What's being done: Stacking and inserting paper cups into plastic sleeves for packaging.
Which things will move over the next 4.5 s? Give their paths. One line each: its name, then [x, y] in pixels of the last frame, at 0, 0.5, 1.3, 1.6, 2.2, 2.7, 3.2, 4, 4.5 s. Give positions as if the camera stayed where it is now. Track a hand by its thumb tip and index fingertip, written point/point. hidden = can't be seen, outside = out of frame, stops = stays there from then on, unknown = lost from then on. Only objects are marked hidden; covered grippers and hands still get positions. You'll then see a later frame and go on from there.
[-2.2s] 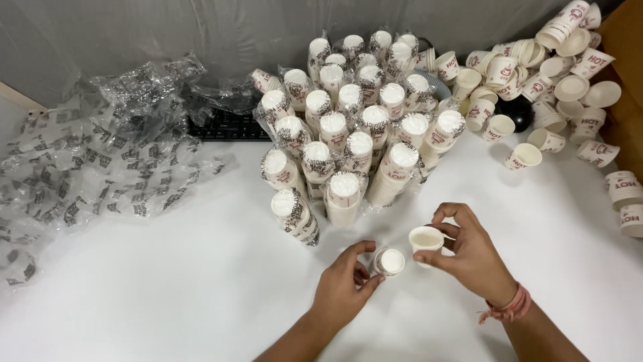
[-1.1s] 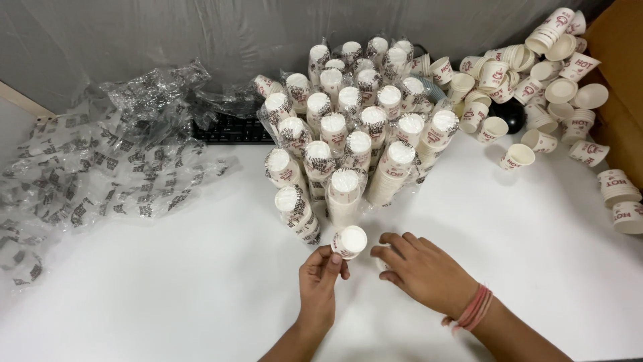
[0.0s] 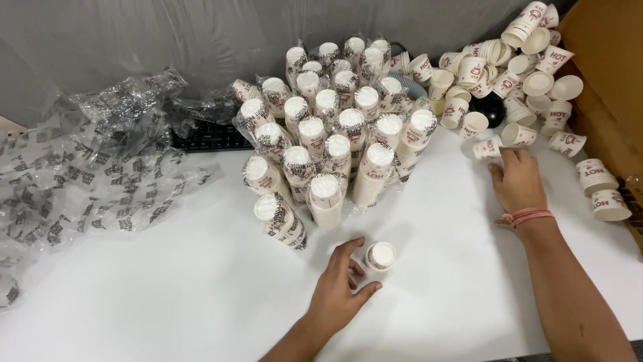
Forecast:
growing stack of paper cups: [379, 257] [402, 236] [401, 237] [404, 238] [402, 239] [401, 241] [397, 240] [411, 242] hidden
white paper cup: [488, 149] [448, 213] hidden hidden hidden hidden hidden hidden hidden
short stack of paper cups: [470, 71] [470, 71] [470, 71] [470, 71] [494, 69] [515, 66] [442, 241] [377, 232] [394, 246]
left hand: [380, 289]/[362, 239] [410, 257]/[399, 222] [412, 262]/[390, 204] [417, 263]/[395, 207] [412, 265]/[395, 210] [412, 268]/[391, 210] [407, 280]/[375, 223] [379, 255]/[359, 228] [393, 265]/[376, 233]
right hand: [491, 168]/[499, 145] [444, 223]/[448, 208] [418, 206]/[415, 181] [463, 113]/[483, 84] [442, 68]/[463, 46] [489, 83]/[510, 72] [429, 265]/[433, 224] [406, 260]/[407, 227] [402, 253]/[404, 227]

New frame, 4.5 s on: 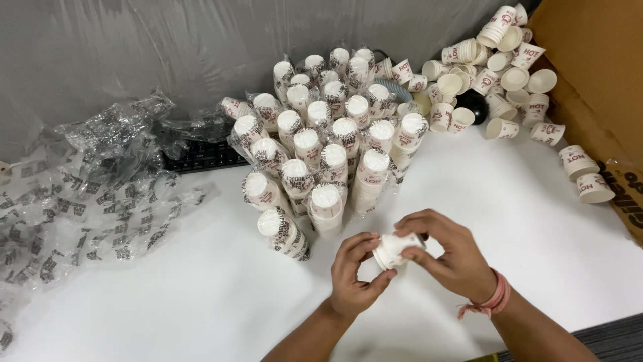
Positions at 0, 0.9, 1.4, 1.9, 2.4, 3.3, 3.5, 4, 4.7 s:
growing stack of paper cups: hidden hidden [384, 251] [394, 253] [393, 253] [399, 252] [401, 253] stops
short stack of paper cups: [459, 52] [459, 52] [459, 52] [459, 52] [459, 52] [459, 52] [459, 52] [465, 48] [482, 98]
left hand: [394, 269]/[375, 239] [393, 264]/[377, 229] [394, 265]/[376, 231] [410, 262]/[400, 239] [410, 265]/[398, 241] [417, 270]/[384, 214] [419, 273]/[386, 216] [418, 283]/[391, 222] [424, 287]/[392, 217]
right hand: [403, 256]/[401, 231] [398, 253]/[402, 222] [396, 269]/[402, 228] [402, 281]/[406, 224] [406, 357]/[388, 335] [420, 209]/[418, 186] [460, 144]/[463, 138] [465, 67]/[462, 57] [481, 118]/[480, 116]

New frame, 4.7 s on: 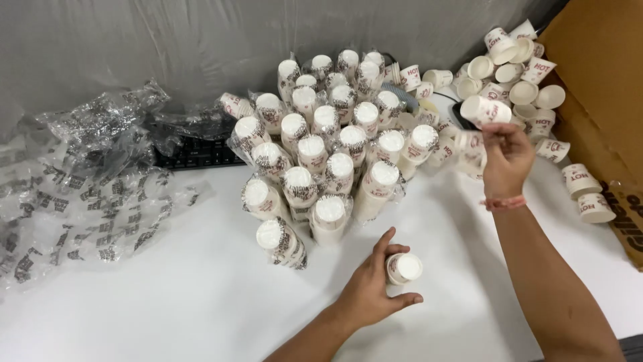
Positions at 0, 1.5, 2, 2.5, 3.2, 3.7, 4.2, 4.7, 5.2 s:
growing stack of paper cups: [403, 268] hidden [407, 274] [407, 274] [407, 274] [407, 274] [407, 274] [407, 274] [391, 275]
short stack of paper cups: [487, 112] [432, 312] [395, 281] [395, 276] [381, 271] [395, 285] [383, 276] [379, 281] [411, 295]
left hand: [420, 303]/[390, 229] [411, 313]/[393, 269] [389, 288]/[368, 251] [388, 288]/[366, 252] [379, 286]/[353, 248] [389, 294]/[362, 259] [381, 290]/[350, 253] [384, 289]/[353, 254] [394, 295]/[381, 252]
right hand: [483, 131]/[482, 129] [418, 310]/[412, 268] [446, 282]/[449, 243] [405, 290]/[412, 238] [412, 282]/[406, 246] [405, 280]/[404, 244] [406, 289]/[397, 252] [435, 269]/[437, 232] [392, 288]/[401, 228]

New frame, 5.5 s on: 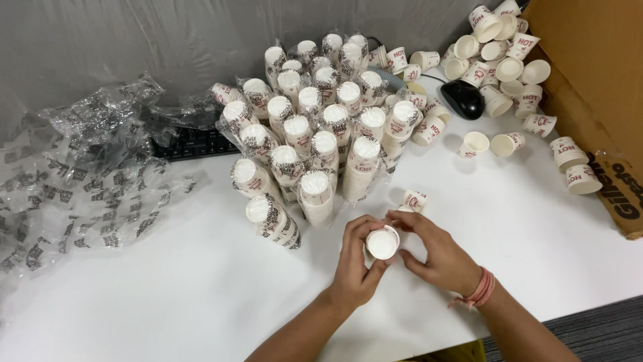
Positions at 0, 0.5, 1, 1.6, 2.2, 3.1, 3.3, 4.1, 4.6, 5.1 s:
growing stack of paper cups: [382, 244] [389, 245] [391, 245] [389, 247] [395, 246] [397, 242] [395, 246] [400, 240] [400, 238] [401, 235]
white paper cup: [413, 202] [405, 206] [445, 199] hidden hidden hidden hidden hidden hidden hidden
white paper cup: [473, 145] [473, 145] [473, 145] [473, 145] [473, 145] [442, 197] [420, 238] hidden hidden hidden
white paper cup: [506, 144] [506, 144] [506, 144] [506, 144] [506, 144] [506, 144] [506, 144] [505, 139] [446, 188] [405, 229]
left hand: [392, 254]/[380, 223] [401, 259]/[389, 229] [403, 260]/[390, 228] [407, 272]/[375, 210] [404, 260]/[394, 230] [405, 263]/[395, 223] [406, 262]/[396, 225] [405, 261]/[385, 214] [404, 258]/[393, 218] [403, 255]/[391, 215]
right hand: [400, 252]/[392, 208] [417, 201]/[410, 184] [429, 213]/[426, 187] [405, 251]/[397, 207] [397, 256]/[376, 226] [423, 212]/[435, 173] [414, 265]/[398, 221] [491, 139]/[507, 122] [430, 194]/[429, 175] [412, 222]/[402, 201]

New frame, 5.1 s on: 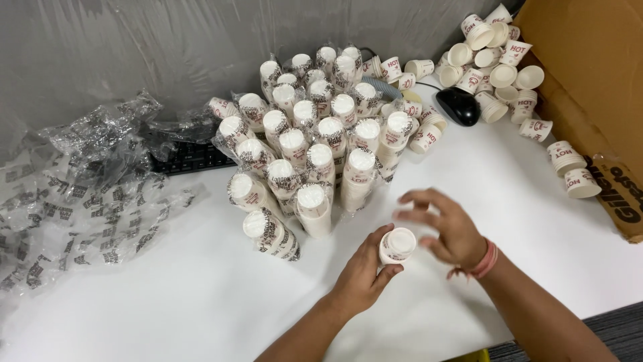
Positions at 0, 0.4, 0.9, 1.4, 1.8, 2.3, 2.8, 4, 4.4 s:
short stack of paper cups: [425, 139] [431, 132] [446, 187] [417, 233] [411, 234] [402, 238] hidden hidden hidden
short stack of paper cups: hidden hidden hidden [414, 141] [417, 138] [420, 136] [423, 134] [444, 205] [412, 232]
left hand: [401, 266]/[388, 225] [397, 263]/[384, 223] [385, 261]/[366, 222] [414, 264]/[393, 212] [408, 260]/[390, 214] [407, 260]/[385, 214] [410, 271]/[384, 211] [405, 265]/[385, 216] [406, 266]/[386, 218]
right hand: [408, 233]/[397, 212] [419, 161]/[419, 135] [441, 200]/[444, 177] [437, 246]/[418, 215] [433, 245]/[406, 214] [417, 253]/[386, 221] [412, 168]/[417, 137] [458, 225]/[464, 182] [422, 238]/[416, 210]

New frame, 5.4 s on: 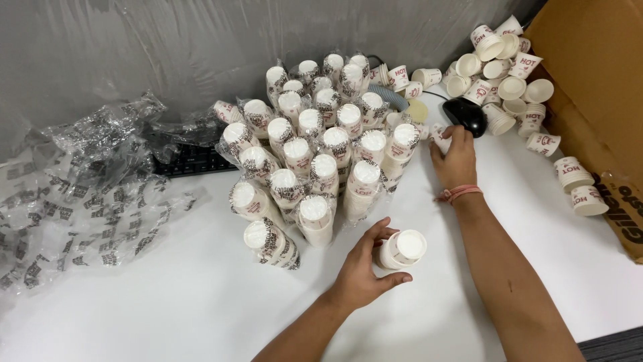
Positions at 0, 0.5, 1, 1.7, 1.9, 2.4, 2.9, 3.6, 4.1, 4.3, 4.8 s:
short stack of paper cups: [442, 138] [492, 181] [443, 273] [351, 257] [345, 268] [403, 331] [452, 203] stops
clear printed plastic sleeve: hidden hidden hidden hidden hidden [149, 212] [149, 212] [138, 222] [338, 311] [369, 337] [405, 293]
left hand: [411, 281]/[386, 218] [398, 268]/[378, 216] [425, 300]/[417, 245] [363, 283]/[344, 238] [359, 287]/[342, 251] outside/[390, 282] [161, 246]/[145, 235] [147, 234]/[140, 238] [306, 350]/[281, 358] outside [311, 328]/[343, 280]
right hand: [429, 145]/[444, 131] [501, 198]/[483, 162] [450, 304]/[457, 245] [442, 254]/[463, 203] [399, 271]/[391, 223] [412, 350]/[401, 338] [451, 221]/[447, 204] [458, 231]/[464, 220] [412, 319]/[427, 294] [388, 318]/[385, 288] [480, 273]/[499, 264]

